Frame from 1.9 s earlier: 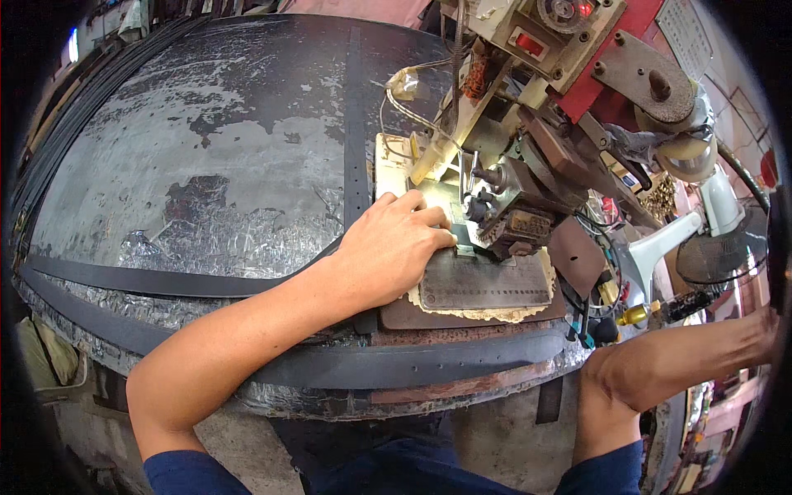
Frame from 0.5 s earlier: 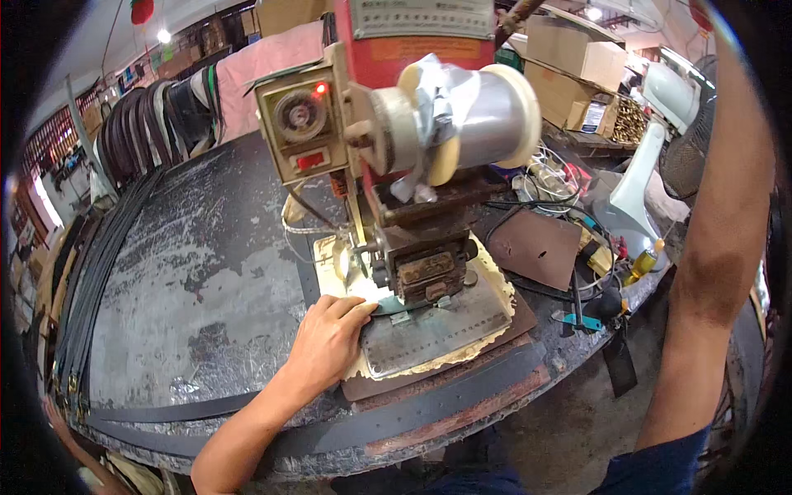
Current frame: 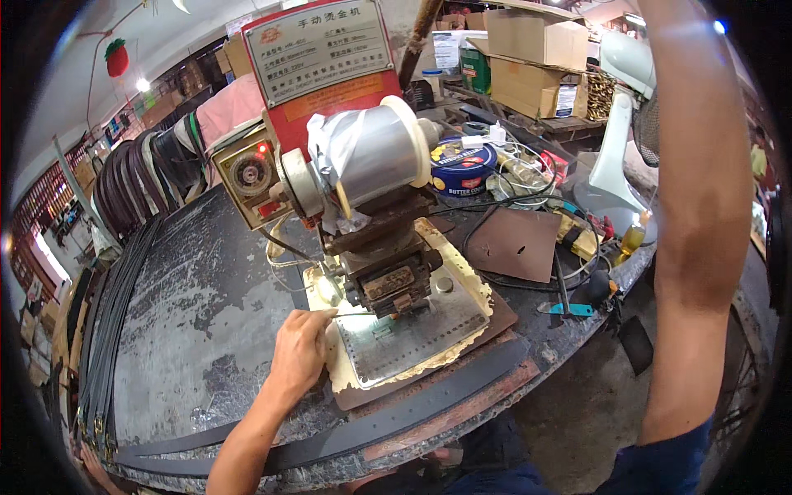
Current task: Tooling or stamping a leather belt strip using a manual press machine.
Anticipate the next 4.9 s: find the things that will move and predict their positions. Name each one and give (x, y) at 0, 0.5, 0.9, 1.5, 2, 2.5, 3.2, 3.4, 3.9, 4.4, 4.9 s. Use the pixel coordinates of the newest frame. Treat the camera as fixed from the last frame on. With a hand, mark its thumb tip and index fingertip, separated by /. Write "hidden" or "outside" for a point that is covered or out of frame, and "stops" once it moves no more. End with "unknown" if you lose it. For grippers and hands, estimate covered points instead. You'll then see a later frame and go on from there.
black leather belt strip: (230, 431) (275, 423) (296, 419) (309, 417) (308, 416) (310, 415) (312, 415) (312, 415) (311, 415) (314, 414) (284, 417)
rusty metal press lever: hidden (436, 12) (424, 42) stops
left hand: (325, 332)/(335, 318) (373, 411)/(375, 370) (387, 428)/(388, 392) (389, 428)/(395, 389) (391, 421)/(391, 386) (390, 423)/(390, 388) (393, 424)/(390, 390) (394, 424)/(391, 390) (394, 423)/(391, 390) (395, 422)/(392, 388) (378, 391)/(373, 357)

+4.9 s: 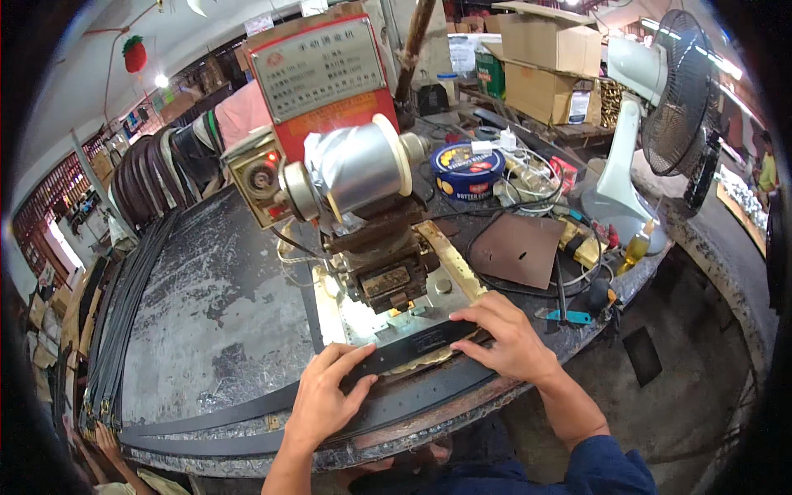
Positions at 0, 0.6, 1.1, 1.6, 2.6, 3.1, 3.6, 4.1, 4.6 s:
left hand: (372, 380)/(369, 348) (369, 357)/(364, 339) (368, 362)/(364, 341) stops
right hand: (458, 346)/(456, 317) (460, 319)/(444, 306) (461, 323)/(445, 310) (462, 324)/(446, 311) stops

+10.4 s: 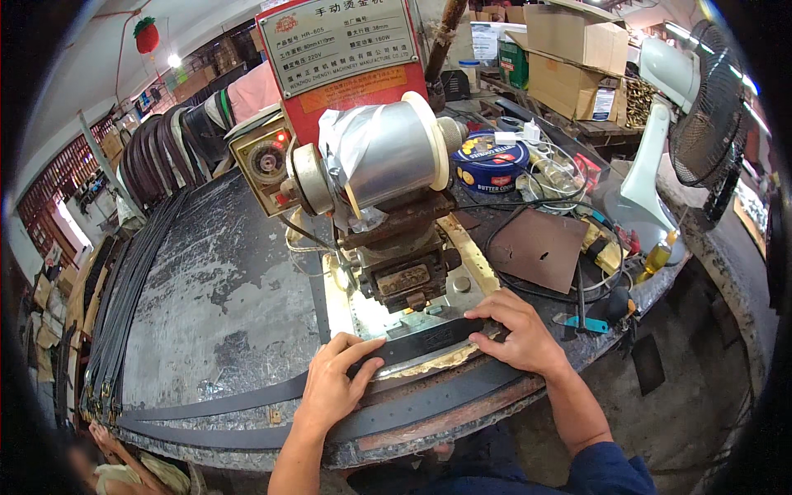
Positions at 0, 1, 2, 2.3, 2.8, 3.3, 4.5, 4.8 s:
black leather belt strip: (290, 390) (289, 389) (284, 393) (269, 395) (251, 395) stops
left hand: (377, 363)/(378, 341) (377, 363)/(379, 341) (383, 375)/(377, 341) (374, 349)/(372, 324) (370, 331)/(374, 307) stops
right hand: (474, 338)/(472, 316) (474, 337)/(471, 316) (472, 335)/(467, 313) (462, 314)/(459, 294) (449, 303)/(452, 280) (451, 306)/(460, 278) stops

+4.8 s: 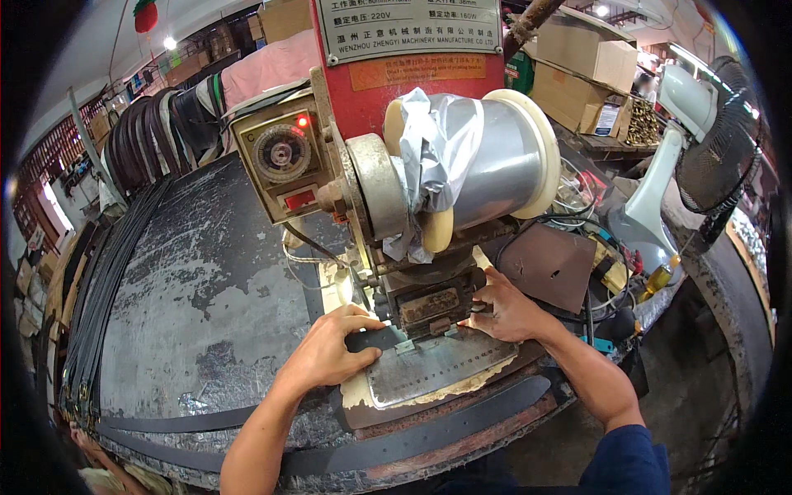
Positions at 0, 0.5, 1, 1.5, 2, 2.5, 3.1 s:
right hand: (461, 323)/(466, 297) (463, 323)/(463, 301) (462, 324)/(465, 299) (464, 324)/(467, 301) (475, 335)/(472, 322) (457, 346)/(453, 335) (455, 342)/(456, 334)

